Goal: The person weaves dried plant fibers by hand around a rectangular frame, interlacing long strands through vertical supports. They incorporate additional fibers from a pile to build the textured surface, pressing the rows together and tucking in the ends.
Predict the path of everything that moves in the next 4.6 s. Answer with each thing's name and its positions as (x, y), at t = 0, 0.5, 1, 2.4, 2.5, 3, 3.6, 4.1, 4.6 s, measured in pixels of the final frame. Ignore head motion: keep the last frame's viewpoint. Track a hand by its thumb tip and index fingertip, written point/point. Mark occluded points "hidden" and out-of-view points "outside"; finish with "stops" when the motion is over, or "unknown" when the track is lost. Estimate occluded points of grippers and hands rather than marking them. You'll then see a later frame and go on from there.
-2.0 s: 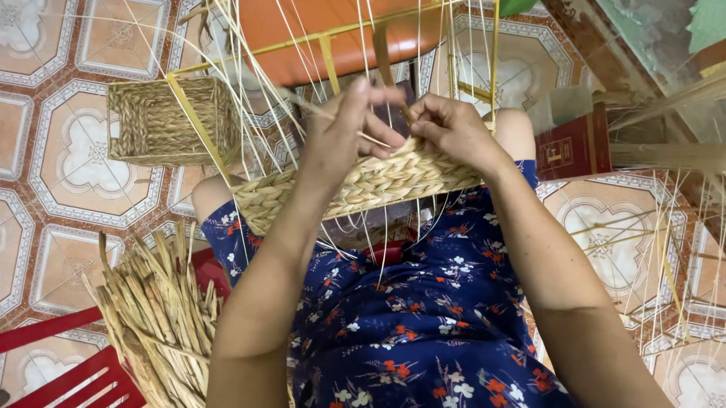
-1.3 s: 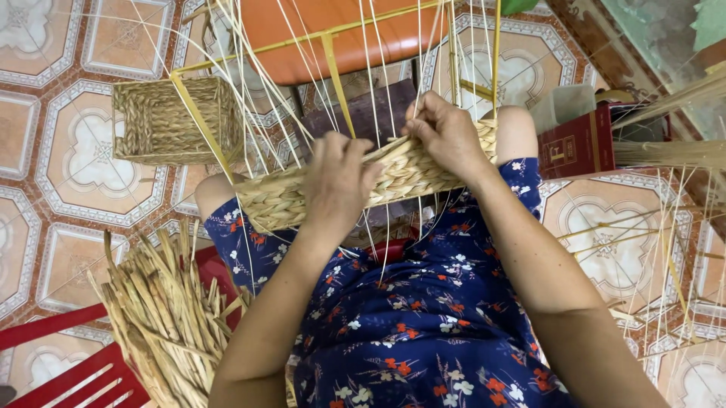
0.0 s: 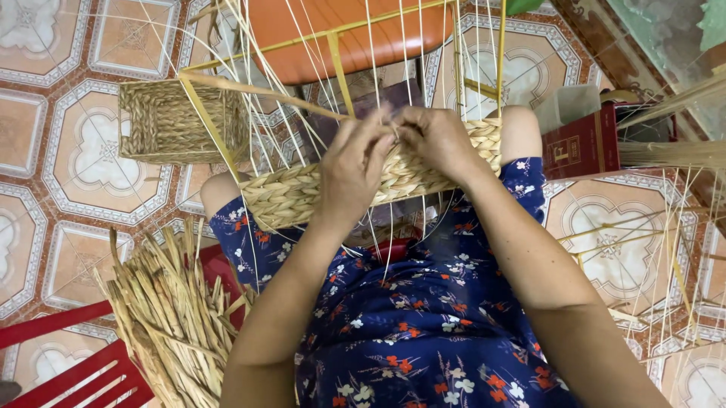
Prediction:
yellow rectangular basket frame with woven fiber panel: (377, 172) (374, 174) (372, 174) (371, 177) (371, 174) (372, 174) (373, 169) (349, 185) (384, 168)
left hand: (388, 136)/(386, 126) (390, 196)/(371, 138) (335, 155)/(324, 147) (336, 174)/(356, 150) (327, 167)/(345, 156) (359, 152)/(354, 143) (352, 138)/(348, 136) (160, 254)/(181, 250) (150, 289)/(156, 287)
right hand: (401, 131)/(396, 136) (403, 123)/(401, 119) (383, 142)/(384, 141) (388, 123)/(387, 123) (374, 142)/(375, 134) (373, 135)/(375, 129) (372, 139)/(362, 134) (444, 141)/(437, 134) (475, 147)/(468, 149)

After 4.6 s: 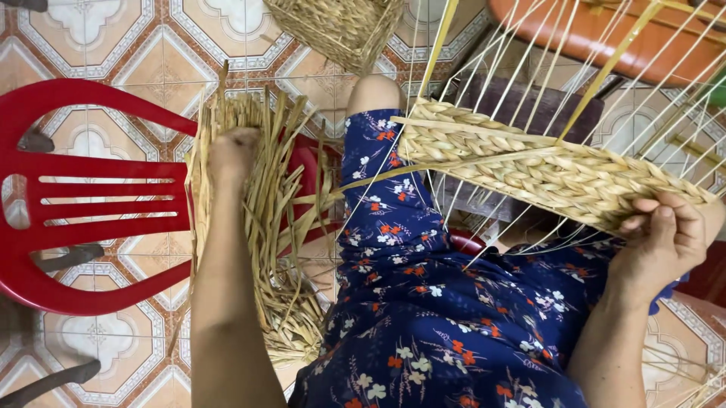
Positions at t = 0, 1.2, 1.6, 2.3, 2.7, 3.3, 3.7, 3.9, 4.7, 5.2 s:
yellow rectangular basket frame with woven fiber panel: (544, 168) (544, 164) (562, 176) (552, 178) (551, 178) (560, 178) (560, 176) (564, 177) (569, 176) (575, 178)
long dried fiber strand: hidden (196, 174) (411, 149) (387, 188) (387, 188) (380, 155) (446, 156) (379, 155) (372, 174) (411, 94)
left hand: (250, 134)/(255, 135) outside (551, 165)/(570, 154) (552, 146)/(543, 146) (551, 149)/(546, 148) (512, 154)/(519, 142) (556, 129)/(534, 120) (552, 140)/(565, 131) (517, 155)/(513, 133) (523, 150)/(532, 138)
right hand: (667, 208)/(660, 205) (664, 199)/(659, 189) (596, 158)/(600, 147) (575, 147)/(582, 141) (576, 148)/(581, 140) (599, 151)/(600, 132) (556, 139)/(556, 140) (569, 142)/(575, 139) (573, 131)/(576, 129) (536, 148)/(540, 139)

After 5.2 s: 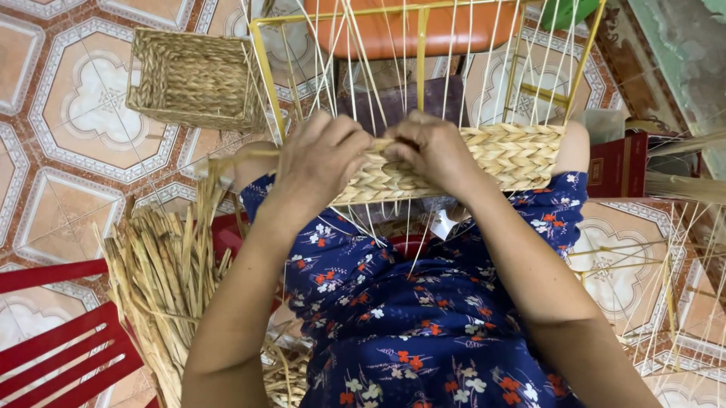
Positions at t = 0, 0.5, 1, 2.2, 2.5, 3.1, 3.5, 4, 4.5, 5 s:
long dried fiber strand: (250, 155) (282, 69) (250, 189) (238, 195) (302, 151) (257, 184) (246, 190) (251, 171) (247, 174) (256, 96)
left hand: (368, 159)/(366, 148) (375, 94)/(383, 102) (363, 155)/(344, 112) (344, 165)/(348, 153) (304, 151)/(294, 139) (336, 106)/(354, 107) (343, 147)/(332, 145) (352, 160)/(355, 147) (345, 149)/(340, 143) (340, 133)/(346, 129)
right hand: (384, 149)/(386, 140) (401, 129)/(403, 129) (386, 149)/(381, 144) (393, 129)/(387, 128) (369, 140)/(374, 138) (380, 132)/(379, 133) (370, 130)/(371, 130) (368, 124)/(371, 127) (377, 111)/(375, 116) (355, 129)/(359, 127)

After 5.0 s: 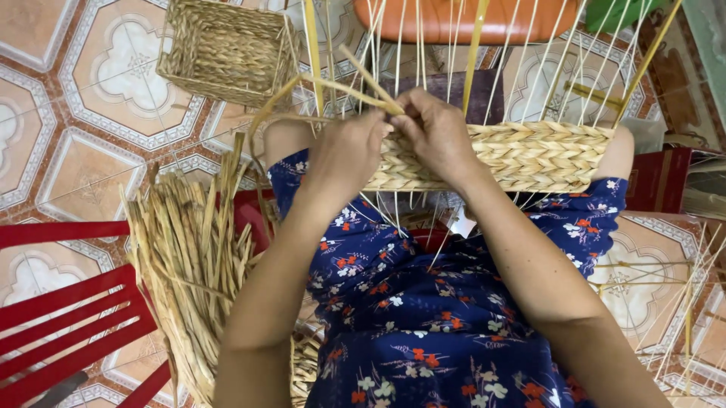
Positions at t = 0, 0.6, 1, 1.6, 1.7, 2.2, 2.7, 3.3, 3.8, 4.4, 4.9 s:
long dried fiber strand: (297, 79) (244, 104) (250, 175) (330, 139) (335, 138) (260, 199) (234, 209) (224, 218) (229, 181) (261, 101) (259, 37)
left hand: (380, 124)/(385, 121) (307, 91)/(318, 50) (352, 135)/(344, 127) (331, 123)/(322, 112) (347, 124)/(334, 124) (372, 124)/(377, 124) (321, 137)/(315, 136) (308, 144)/(307, 143) (347, 143)/(339, 137) (340, 105)/(350, 70) (306, 66)/(325, 95)
right hand: (392, 121)/(396, 120) (393, 122)/(393, 128) (390, 116)/(389, 120) (370, 129)/(371, 126) (371, 123)/(375, 127) (381, 118)/(376, 122) (368, 124)/(370, 124) (392, 69)/(390, 68) (360, 138)/(359, 125) (366, 124)/(369, 122) (367, 117)/(365, 120)

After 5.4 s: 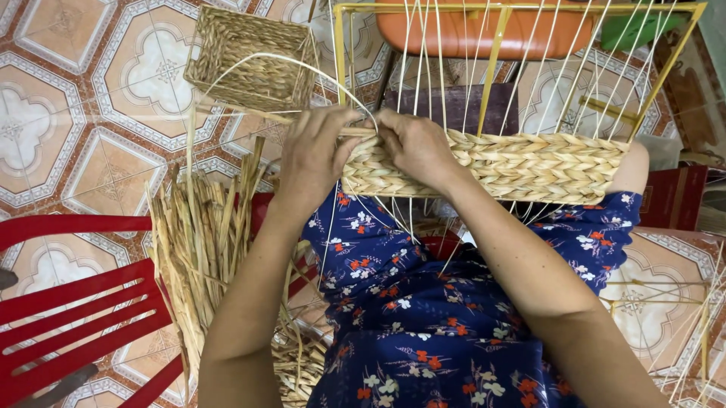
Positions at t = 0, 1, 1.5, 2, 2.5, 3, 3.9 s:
long dried fiber strand: (244, 109) (343, 135) hidden hidden hidden (310, 158) (298, 154)
left hand: (363, 143)/(355, 109) (340, 164)/(335, 127) (354, 133)/(343, 128) (365, 115)/(359, 119) (345, 123)/(336, 101) (279, 145)/(267, 118) (199, 229)/(189, 229)
right hand: (380, 131)/(372, 135) (392, 117)/(382, 117) (364, 130)/(363, 132) (380, 126)/(377, 121) (364, 128)/(352, 130) (366, 111)/(359, 101) (469, 140)/(462, 140)

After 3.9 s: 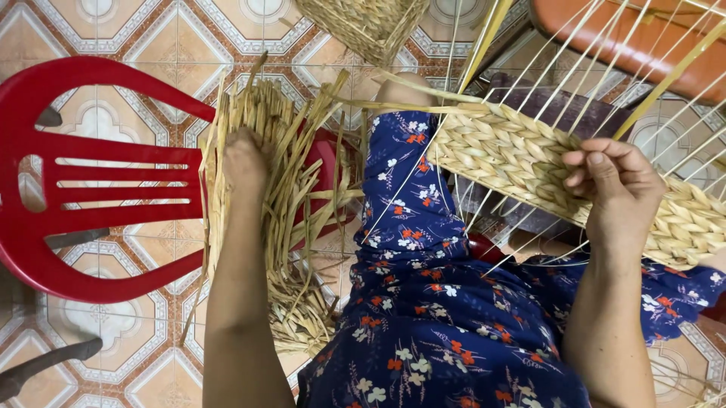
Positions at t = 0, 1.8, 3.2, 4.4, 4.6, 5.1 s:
yellow rectangular basket frame with woven fiber panel: (579, 181) (590, 191) (597, 192) (599, 189) (597, 190) (587, 189)
long dried fiber strand: hidden (214, 106) (341, 100) (343, 104) (339, 115) (328, 125)
left hand: (260, 145)/(252, 142) (146, 5)/outside (477, 127)/(466, 114) (469, 95)/(460, 90) (460, 95)/(458, 96) (449, 91)/(458, 90)
right hand: (594, 149)/(587, 146) (491, 109)/(494, 87) (493, 93)/(489, 96) (481, 91)/(482, 92) (482, 88)/(485, 89) (473, 97)/(467, 98)

